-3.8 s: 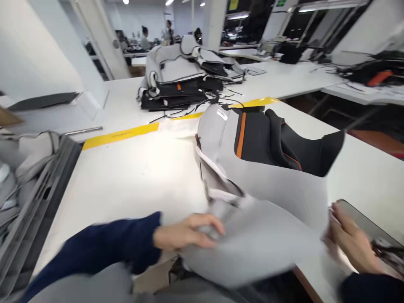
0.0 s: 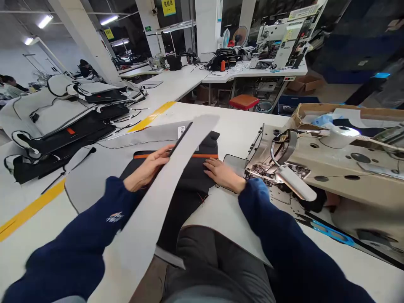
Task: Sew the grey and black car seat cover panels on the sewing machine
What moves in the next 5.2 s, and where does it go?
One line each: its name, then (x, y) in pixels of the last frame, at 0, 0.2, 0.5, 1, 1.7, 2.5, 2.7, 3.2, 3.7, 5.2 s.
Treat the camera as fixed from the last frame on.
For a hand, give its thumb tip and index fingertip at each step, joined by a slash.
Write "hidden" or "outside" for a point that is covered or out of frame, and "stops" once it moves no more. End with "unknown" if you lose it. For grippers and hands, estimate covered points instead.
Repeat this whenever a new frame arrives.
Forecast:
grey and black seat cover with orange stripe: (161, 173) (147, 174) (139, 193) (140, 187) (133, 180) (136, 185) (137, 185) (140, 186) (150, 186) (157, 190)
long grey-backed fabric strip: (158, 198) (197, 205) (163, 207) (184, 227) (186, 227) (185, 235) (186, 236) (192, 235) (211, 232) (221, 229)
left hand: (173, 164)/(177, 148) (197, 183)/(208, 177) (162, 184)/(169, 175) (189, 198)/(199, 185) (204, 160)/(214, 161) (217, 172)/(221, 173) (222, 174)/(226, 175) (229, 174)/(226, 174) (242, 175)/(238, 176) (247, 200)/(244, 194)
right hand: (204, 176)/(202, 171) (198, 205)/(196, 202) (216, 224)/(202, 212) (211, 212)/(205, 205) (214, 208)/(210, 206) (221, 219)/(214, 213) (219, 220)/(215, 219) (224, 225)/(219, 227) (245, 230)/(236, 234) (299, 200)/(300, 194)

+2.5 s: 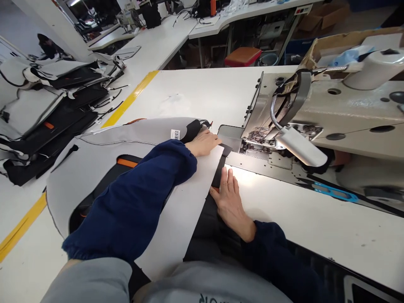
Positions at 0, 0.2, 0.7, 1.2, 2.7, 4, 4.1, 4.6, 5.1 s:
grey and black seat cover with orange stripe: (123, 173) (124, 172) (127, 173) (138, 172) (145, 175) (148, 175) (149, 175) (149, 175) (145, 172)
long grey-backed fabric strip: (183, 210) (184, 211) (191, 209) (208, 205) (218, 200) (219, 202) (218, 202) (218, 202) (214, 200)
black elastic loop: hidden hidden hidden hidden (307, 162) (238, 181) (238, 181) (245, 174) (244, 153)
left hand: (210, 146)/(215, 146) (216, 147)/(221, 147) (224, 145)/(221, 147) (238, 145)/(235, 146) (243, 170)/(240, 165) (255, 159)/(246, 184) (255, 159)/(245, 186) (251, 178)/(246, 179) (238, 150)/(238, 155)
right hand: (217, 192)/(210, 187) (215, 193)/(212, 193) (220, 196)/(216, 199) (241, 199)/(233, 203) (300, 163)/(302, 156) (257, 174)/(251, 178) (256, 174)/(251, 178) (255, 174)/(257, 180) (245, 195)/(227, 182)

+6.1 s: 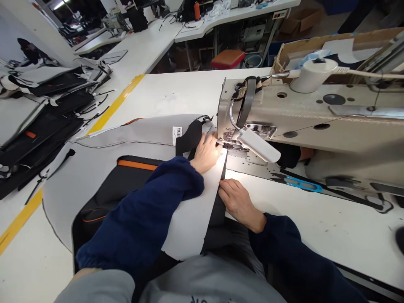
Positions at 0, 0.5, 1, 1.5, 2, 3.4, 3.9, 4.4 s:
grey and black seat cover with orange stripe: (128, 177) (132, 176) (141, 169) (147, 157) (150, 146) (160, 134) (161, 126) (155, 127)
long grey-backed fabric strip: (199, 198) (201, 195) (205, 177) (209, 160) (211, 141) (213, 132) (212, 121) (214, 122)
left hand: (223, 153)/(221, 148) (215, 180)/(218, 171) (215, 182)/(220, 174) (216, 172)/(219, 168) (219, 164)/(221, 161) (215, 166)/(220, 165) (217, 155)/(223, 155) (215, 165)/(222, 165)
right hand: (225, 190)/(218, 194) (218, 221)/(204, 208) (216, 210)/(205, 205) (213, 195)/(208, 199) (211, 177)/(207, 183) (204, 180)/(209, 176) (210, 171)/(210, 168) (288, 167)/(290, 167)

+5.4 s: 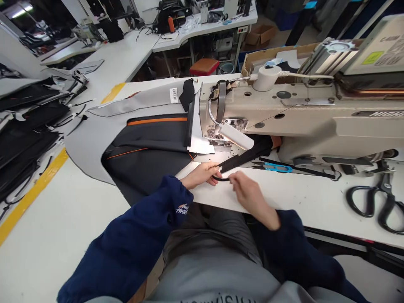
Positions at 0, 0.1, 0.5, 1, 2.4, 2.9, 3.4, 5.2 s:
grey and black seat cover with orange stripe: (142, 136) (142, 136) (142, 136) (142, 136) (144, 136) (143, 136) (144, 136) (125, 151)
long grey-backed fabric strip: (197, 123) (197, 123) (197, 123) (197, 123) (198, 119) (198, 119) (199, 118) (178, 143)
black elastic loop: (222, 178) (227, 175) (229, 170) (221, 169) (210, 146) (206, 142) (206, 143) (175, 162)
left hand: (221, 169)/(223, 169) (220, 173)/(224, 170) (216, 177)/(214, 184) (225, 173)/(225, 171) (208, 148)/(207, 141) (201, 151)/(206, 142) (199, 151)/(208, 146) (164, 157)/(163, 154)
right hand: (233, 182)/(228, 184) (242, 173)/(239, 175) (242, 166)/(238, 168) (231, 170)/(227, 173) (211, 168)/(210, 166) (211, 164)/(214, 168) (211, 164)/(210, 166) unknown

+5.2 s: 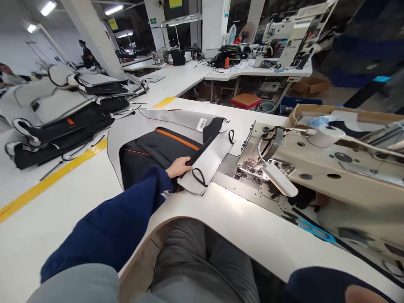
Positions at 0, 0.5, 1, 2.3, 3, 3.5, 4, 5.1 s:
grey and black seat cover with orange stripe: (161, 150) (146, 179) (146, 157) (160, 161) (163, 163) (161, 168) (159, 167) (158, 171)
long grey-backed fabric strip: (208, 160) (189, 227) (177, 243) (195, 248) (201, 244) (193, 259) (192, 251) (197, 257)
left hand: (192, 168)/(191, 165) (154, 285)/(165, 272) (214, 171)/(215, 172) (216, 174)/(211, 167) (227, 178)/(225, 176) (224, 171)/(228, 171) (227, 170)/(227, 171) (228, 168)/(224, 167)

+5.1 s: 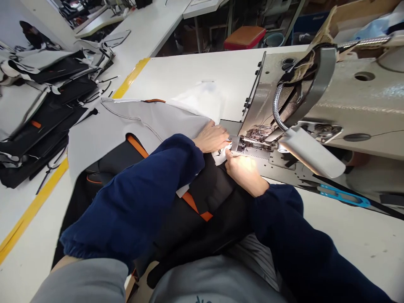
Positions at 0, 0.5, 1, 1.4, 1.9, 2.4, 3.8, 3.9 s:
grey and black seat cover with orange stripe: (145, 164) (151, 170) (151, 171) (152, 169) (156, 171) (156, 168) (164, 149) (162, 149)
long grey-backed fabric strip: (205, 242) (228, 242) (231, 242) (231, 239) (232, 237) (231, 238) (229, 209) (228, 209)
left hand: (228, 141)/(223, 140) (237, 139)/(235, 139) (237, 138)/(235, 139) (241, 144)/(239, 145) (234, 159)/(236, 152) (232, 157)/(233, 158) (235, 155)/(233, 156) (236, 156)/(235, 156)
right hand: (231, 162)/(228, 149) (248, 161)/(242, 149) (248, 158)/(245, 151) (251, 160)/(246, 156) (251, 166)/(242, 159) (252, 163)/(242, 159) (253, 170)/(247, 166) (253, 168)/(247, 165)

